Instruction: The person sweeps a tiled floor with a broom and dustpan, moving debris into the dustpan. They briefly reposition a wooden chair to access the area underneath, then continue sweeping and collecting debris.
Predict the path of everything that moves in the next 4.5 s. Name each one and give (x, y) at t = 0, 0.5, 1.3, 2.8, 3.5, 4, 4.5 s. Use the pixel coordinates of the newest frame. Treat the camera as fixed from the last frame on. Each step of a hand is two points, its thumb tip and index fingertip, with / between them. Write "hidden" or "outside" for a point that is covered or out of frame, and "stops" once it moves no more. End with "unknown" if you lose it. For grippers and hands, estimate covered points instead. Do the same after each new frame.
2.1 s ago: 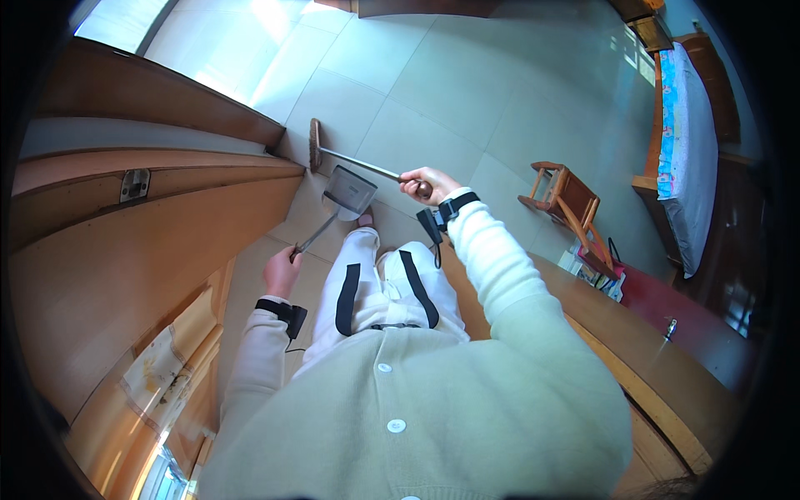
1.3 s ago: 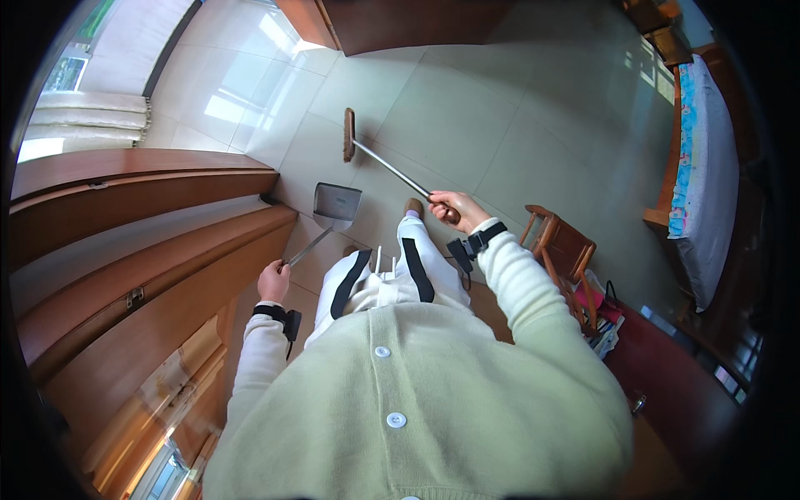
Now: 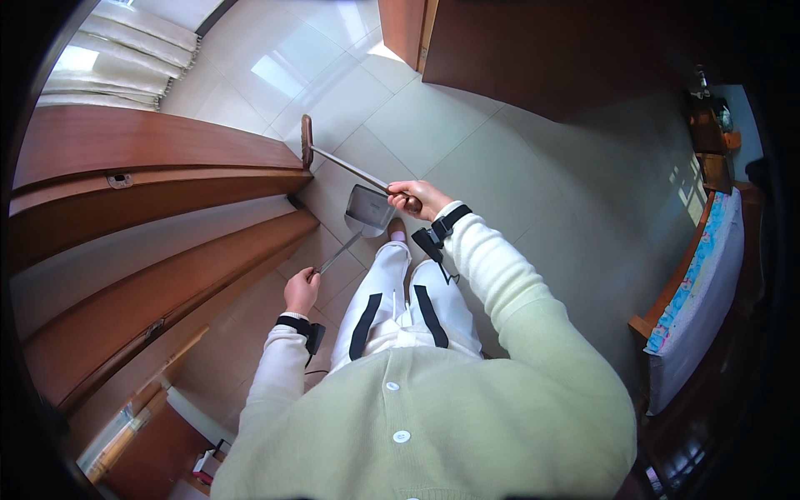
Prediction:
long-handled brown broom: (348, 166) (427, 153) (414, 114) (571, 201) (522, 149) (531, 226) (480, 171)
gray long-handled dustpan: (365, 217) (357, 210) (386, 183) (465, 196) (454, 246) (442, 273) (451, 282)
left hand: (317, 274)/(312, 269) (315, 263)/(310, 259) (328, 228)/(324, 222) (421, 253)/(410, 250) (436, 319)/(428, 316) (435, 326)/(428, 323) (467, 341)/(460, 340)
right hand: (394, 188)/(400, 192) (485, 189)/(482, 194) (448, 144)/(446, 148) (589, 257)/(588, 248) (552, 188)/(547, 182) (585, 241)/(579, 231) (527, 186)/(523, 182)

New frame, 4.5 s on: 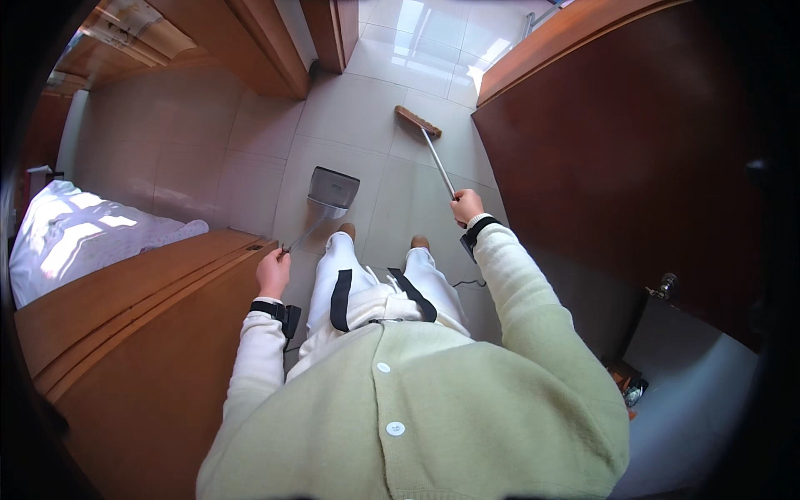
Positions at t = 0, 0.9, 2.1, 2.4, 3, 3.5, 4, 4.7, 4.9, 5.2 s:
long-handled brown broom: (436, 159) (413, 156) (294, 219) (336, 235) (430, 271) (347, 289) (414, 283) (422, 221) (430, 240) (457, 290)
gray long-handled dustpan: (330, 199) (363, 264) (333, 301) (341, 315) (391, 336) (407, 339) (411, 338) (406, 330) (407, 331) (410, 335)
left hand: (287, 253)/(283, 249) (361, 330)/(353, 328) (355, 353)/(349, 351) (366, 357)/(360, 356) (409, 371)/(404, 370) (433, 367)/(429, 366) (438, 369)/(432, 368) (428, 372)/(421, 371) stops
right hand: (453, 204)/(452, 201) (455, 190)/(453, 186) (347, 221)/(345, 217) (397, 230)/(394, 228) (493, 259)/(488, 253) (394, 268)/(388, 265) (479, 268)/(472, 263) (465, 240)/(463, 237) (477, 257)/(475, 253) (515, 291)/(509, 284)

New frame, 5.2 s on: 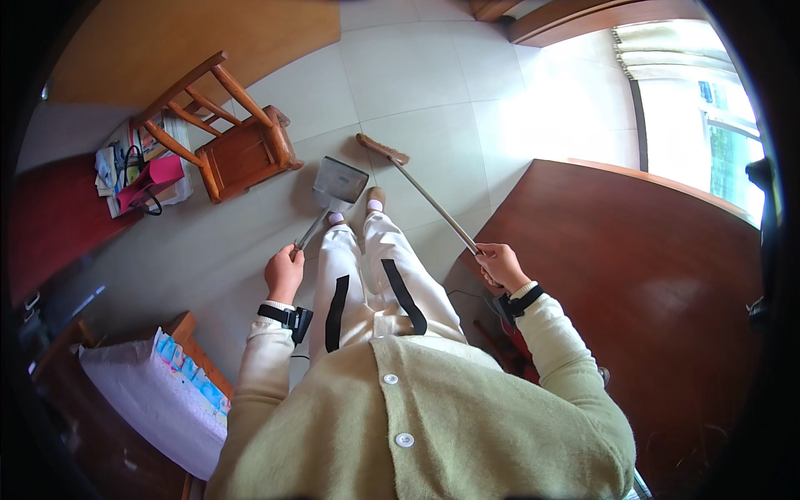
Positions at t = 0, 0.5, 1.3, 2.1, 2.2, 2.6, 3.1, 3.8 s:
long-handled brown broom: (429, 199) (432, 124) (429, 221) (454, 237) (433, 253) (448, 250) (431, 246) (379, 298)
gray long-handled dustpan: (336, 191) (333, 198) (330, 187) (321, 202) (317, 208) (316, 215) (306, 230) (296, 237)
left hand: (300, 252)/(292, 247) (295, 260)/(287, 255) (268, 249)/(263, 240) (270, 266)/(264, 258) (270, 271)/(264, 263) (267, 271)/(261, 264) (253, 279)/(252, 273) (249, 280)/(248, 276)
right hand: (478, 256)/(475, 248) (458, 178)/(456, 175) (454, 283)/(455, 275) (452, 300)/(453, 295) (446, 317)/(444, 312) (463, 314)/(462, 306) (425, 294)/(423, 289) (393, 354)/(396, 344)

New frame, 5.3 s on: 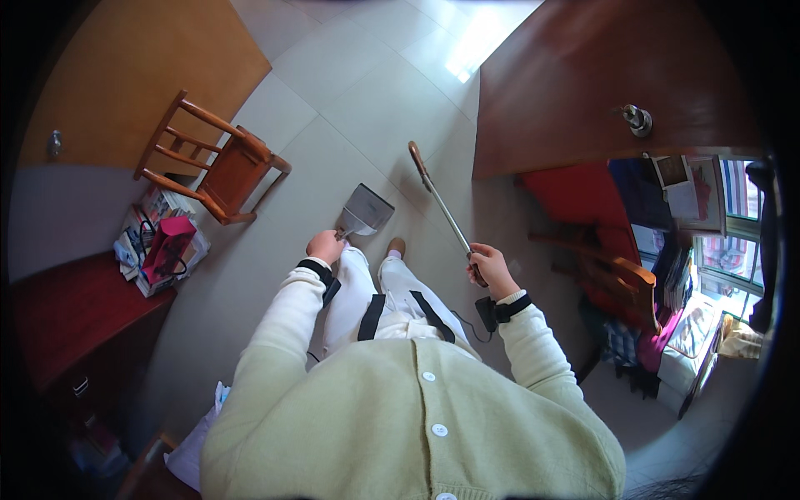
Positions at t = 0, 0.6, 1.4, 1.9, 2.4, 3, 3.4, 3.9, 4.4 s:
long-handled brown broom: (444, 210) (372, 193) (188, 264) (158, 279) (161, 249) (146, 217) (138, 211) (136, 198) (171, 101)
small wooden chair: (221, 166) (221, 166) (221, 166) (221, 166) (221, 166) (215, 170) (226, 180) (241, 171) (281, 97)
left hand: (341, 242)/(338, 240) (310, 251)/(306, 242) (222, 262)/(222, 247) (190, 263)/(190, 256) (159, 239)/(162, 243) (143, 226)/(145, 227) (134, 225)/(135, 224) (131, 204)/(132, 204) (165, 101)/(166, 103)
right hand: (473, 257)/(470, 246) (412, 235)/(402, 230) (177, 263)/(186, 269) (148, 263)/(161, 268) (170, 167)/(176, 168) (179, 134)/(177, 124) (191, 139)/(192, 139) (228, 139)/(225, 137) (284, 69)/(286, 62)

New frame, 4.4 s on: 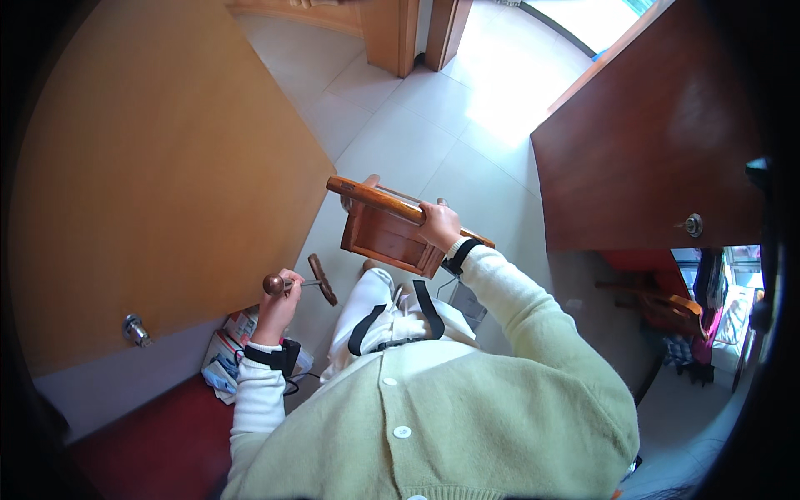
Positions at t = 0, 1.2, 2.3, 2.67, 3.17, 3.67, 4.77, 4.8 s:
long-handled brown broom: (308, 282) (364, 71) (360, 74) (355, 81) (327, 131) (316, 236) (312, 331) (314, 329)
small wooden chair: (394, 229) (412, 112) (418, 78) (377, 158) stops
left hand: (299, 282)/(300, 284) (358, 82)/(358, 83) (357, 84)/(357, 84) (357, 93)/(355, 91) (348, 142)/(358, 149) (360, 242)/(363, 234) (356, 346)/(356, 346) (361, 344)/(361, 344)
right hand: (423, 222)/(422, 213) (440, 91)/(435, 87) (436, 56)/(437, 43) (413, 56)/(411, 47) (329, 137)/(327, 130) (353, 250)/(348, 242) (365, 364)/(359, 356) (368, 363)/(363, 355)

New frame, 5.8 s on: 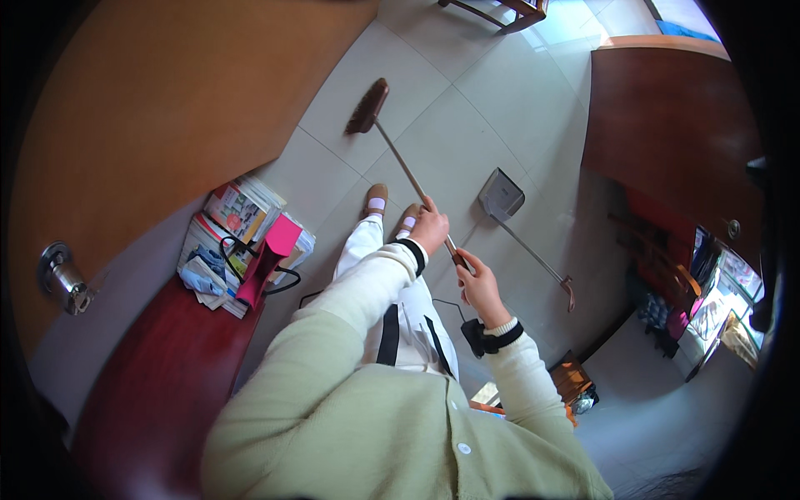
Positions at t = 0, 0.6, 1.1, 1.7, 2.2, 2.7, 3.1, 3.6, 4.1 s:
long-handled brown broom: (402, 165) (395, 121) (438, 193) (426, 287) (392, 343) (356, 358) (343, 367) (329, 383) (316, 340)
light wooden door with metal knob: (169, 119) (169, 119) (169, 119) (169, 119) (209, 33) (221, 120) (233, 205) (328, 301) (328, 301)
left hand: (435, 224)/(432, 217) (421, 174)/(420, 165) (452, 250)/(457, 238) (187, 234)/(150, 239) (120, 202)/(93, 190) (157, 250)/(126, 226) (231, 299)/(197, 276) (332, 356)/(328, 354) (346, 342)/(349, 353)
right hand: (458, 267)/(457, 252) (448, 214)/(443, 200) (473, 292)/(472, 277) (467, 346)/(459, 330) (440, 384)/(432, 372) (396, 394)/(395, 381) (383, 401)/(382, 389) (353, 401)/(346, 393) (327, 388)/(334, 371)

